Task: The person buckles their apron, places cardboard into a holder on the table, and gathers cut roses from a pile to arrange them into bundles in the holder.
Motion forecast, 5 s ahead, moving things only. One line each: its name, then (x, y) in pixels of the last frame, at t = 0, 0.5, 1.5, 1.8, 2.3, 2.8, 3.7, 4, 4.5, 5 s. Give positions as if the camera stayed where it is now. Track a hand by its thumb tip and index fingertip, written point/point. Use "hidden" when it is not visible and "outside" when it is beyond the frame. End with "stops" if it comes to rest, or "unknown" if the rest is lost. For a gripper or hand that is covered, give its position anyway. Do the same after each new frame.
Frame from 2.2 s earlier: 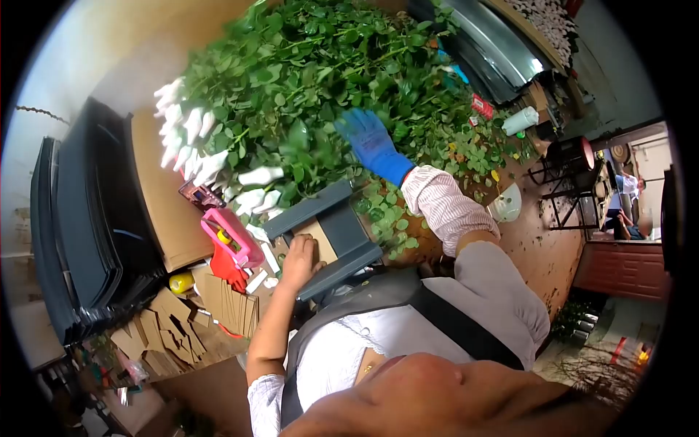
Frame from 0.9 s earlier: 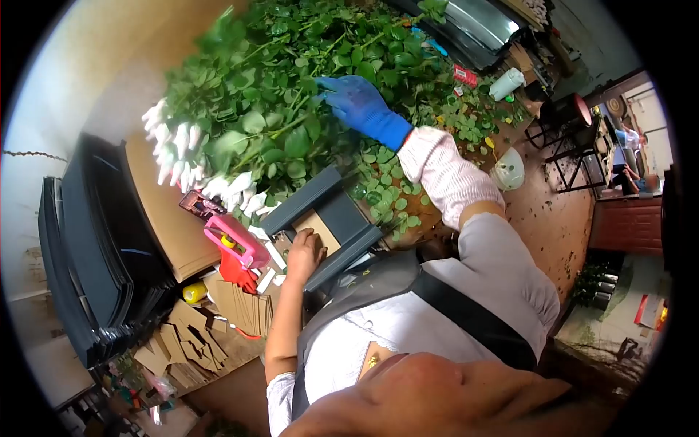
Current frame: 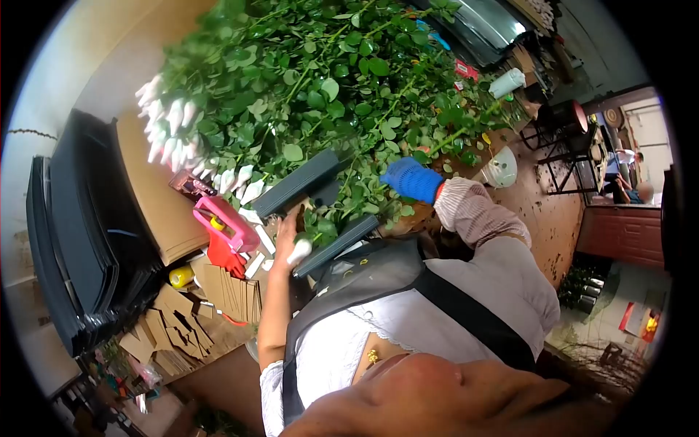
rose with white net sleeve: (377, 191) (375, 194) (382, 205) (382, 205) (382, 205) (382, 205) (382, 205) (382, 205) hidden hidden
rose with white net sleeve: hidden hidden hidden (390, 115) (327, 134) hidden hidden hidden hidden hidden
rose with white net sleeve: hidden hidden hidden hidden hidden (290, 139) (335, 133) (316, 151) (377, 202) (372, 198)
left hand: (315, 236)/(297, 205) (318, 240)/(314, 224) (331, 254)/(324, 243) (332, 251)/(324, 241) (327, 247)/(321, 237) (326, 246)/(321, 236) (326, 247)/(321, 237) (326, 247)/(320, 238) (324, 246)/(316, 226) (322, 235)/(317, 229)
right hand: (395, 183)/(384, 181) (406, 184)/(401, 179) (379, 160)/(368, 155) (412, 91)/(393, 78) (345, 142)/(332, 141) (317, 117)/(293, 122) (376, 131)/(362, 116) (372, 150)/(356, 138) (393, 199)/(387, 192) (352, 139)/(340, 128)

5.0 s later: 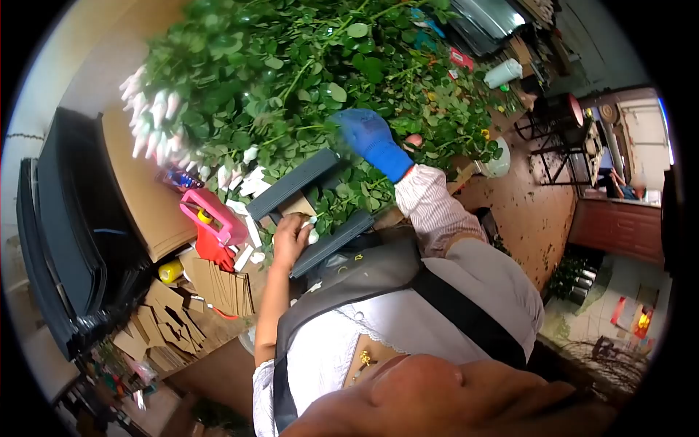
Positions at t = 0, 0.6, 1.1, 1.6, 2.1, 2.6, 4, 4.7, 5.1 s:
rose with white net sleeve: hidden hidden hidden (249, 132) (282, 64) (304, 59) hidden hidden hidden
rose with white net sleeve: hidden hidden hidden hidden hidden hidden (286, 84) (317, 109) (283, 76)
left hand: (311, 227)/(305, 220) (309, 226)/(306, 218) (306, 223)/(305, 218) (307, 223)/(304, 219) (306, 224)/(305, 221) (307, 223)/(305, 220) (301, 216)/(296, 209) stops
right hand: (342, 128)/(330, 116) (309, 91)/(291, 82) (319, 96)/(315, 89) (288, 96)/(261, 96) (317, 56)/(299, 38) (334, 48)/(315, 46) (327, 59)/(317, 47) (340, 90)/(335, 80) (341, 41)/(321, 30)

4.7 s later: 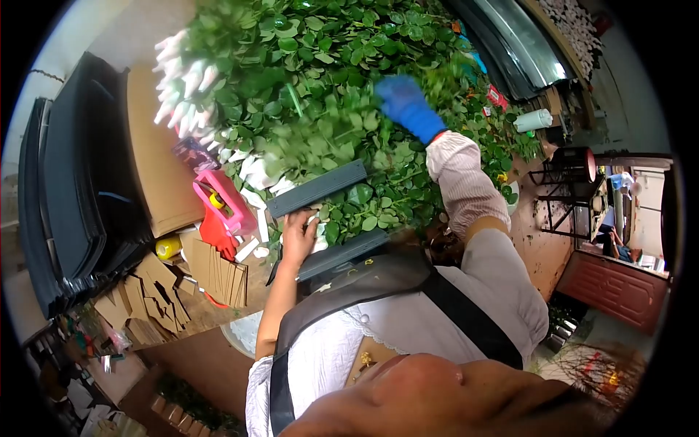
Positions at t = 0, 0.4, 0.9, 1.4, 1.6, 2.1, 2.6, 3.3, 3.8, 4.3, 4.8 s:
rose with white net sleeve: (355, 118) (337, 79) (395, 180) hidden hidden hidden hidden hidden hidden hidden hidden
bunch of leafy roses: hidden hidden hidden hidden (328, 129) (331, 123) (326, 115) hidden hidden hidden hidden
bunch of sleeved roses: hidden hidden hidden hidden hidden hidden hidden hidden (310, 89) (339, 142) (342, 127)
left hand: (316, 221)/(313, 214) (316, 222)/(313, 216) (314, 220)/(298, 207) stops
right hand: (382, 104)/(379, 93) (404, 61)/(389, 45) (432, 159)/(423, 156) (376, 114)/(365, 94) (372, 119)/(362, 112) (377, 130)/(357, 97) (354, 98)/(340, 88) (272, 18)/outside (301, 60)/(300, 61) (349, 134)/(332, 122) (381, 98)/(371, 96)

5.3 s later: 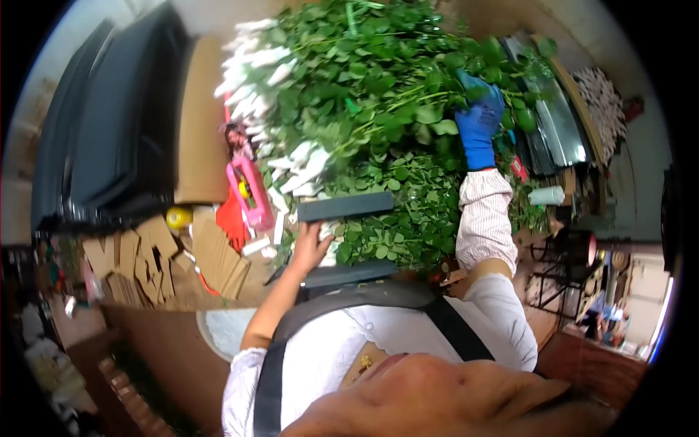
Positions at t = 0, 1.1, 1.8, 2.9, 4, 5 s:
bunch of sleeved roses: (404, 115) (376, 153) (376, 153) (376, 153) (376, 153) hidden
rose with white net sleeve: hidden (424, 189) (403, 214) (405, 220) hidden hidden
white net bud sleeves: hidden hidden (326, 241) (297, 230) (318, 246) (257, 320)
left hand: (331, 238)/(323, 221) (328, 241)/(323, 223) (328, 231)/(319, 225) (282, 228)/(284, 235) (306, 242)/(308, 245) (259, 322)/(252, 326)
right hand: (460, 96)/(456, 76) (485, 193)/(482, 182) (351, 225)/(352, 210) (350, 228)/(352, 216) (349, 243)/(351, 216) (346, 258)/(349, 255)

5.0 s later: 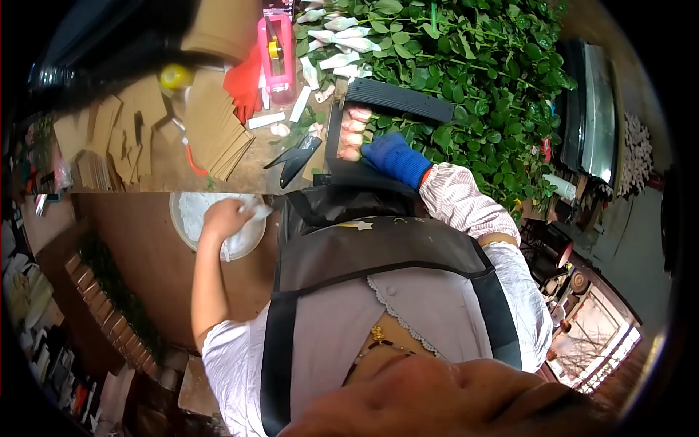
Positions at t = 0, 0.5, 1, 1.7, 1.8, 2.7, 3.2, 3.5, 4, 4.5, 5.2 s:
black corrugated wrapping sheet: hidden hidden hidden hidden hidden hidden hidden hidden hidden (339, 59) (399, 87)
left hand: (252, 213)/(241, 216) (352, 156)/(341, 112) (356, 142)/(347, 114) (358, 136)/(352, 114) (361, 133)/(345, 103) (359, 127)/(349, 108) (358, 127)/(345, 116) (356, 123)/(339, 104) unknown
right hand: (369, 158)/(372, 156) (371, 160)/(369, 152) (370, 142)/(372, 136) (370, 126)/(372, 113) (369, 121)/(371, 110) (372, 129)/(368, 111) (367, 124)/(359, 107) (368, 123)/(362, 112) (394, 138)/(390, 113) (410, 130)/(388, 104) (375, 163)/(368, 148)

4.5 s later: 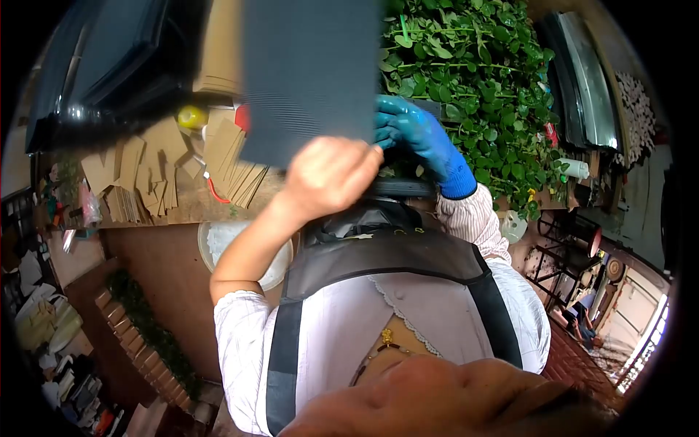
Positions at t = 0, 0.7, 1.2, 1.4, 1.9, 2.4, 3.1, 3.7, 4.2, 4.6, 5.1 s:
black corrugated wrapping sheet: (311, 76) (389, 99) (392, 81) (382, 100) (386, 85) (387, 84) (384, 92) (384, 92) (390, 98) (385, 106) (385, 106)
small brown cardboard piece: hidden hidden hidden (230, 152) (220, 161) (280, 153) (364, 151) (372, 150) stops
rose with white net sleeve: hidden hidden hidden hidden hidden hidden hidden hidden hidden (430, 77) (452, 145)
left hand: (369, 163)/(375, 151) (342, 154)/(323, 158) (369, 164)/(373, 142) (374, 160)/(373, 139) (375, 160)/(375, 136) (376, 159)/(377, 135) (339, 157)/(339, 131) (367, 157)/(365, 151) (365, 157)/(367, 150) (368, 158)/(368, 150) (367, 177)/(360, 135)
right hand: (384, 123)/(366, 108) (380, 174)/(372, 162) (366, 137)/(362, 119) (360, 120)/(363, 105) (228, 164)/(211, 151) (273, 151)/(265, 142) (372, 150)/(383, 159) (454, 88)/(459, 64) (438, 89)/(437, 75) (448, 71)/(446, 61) (473, 154)/(470, 141)

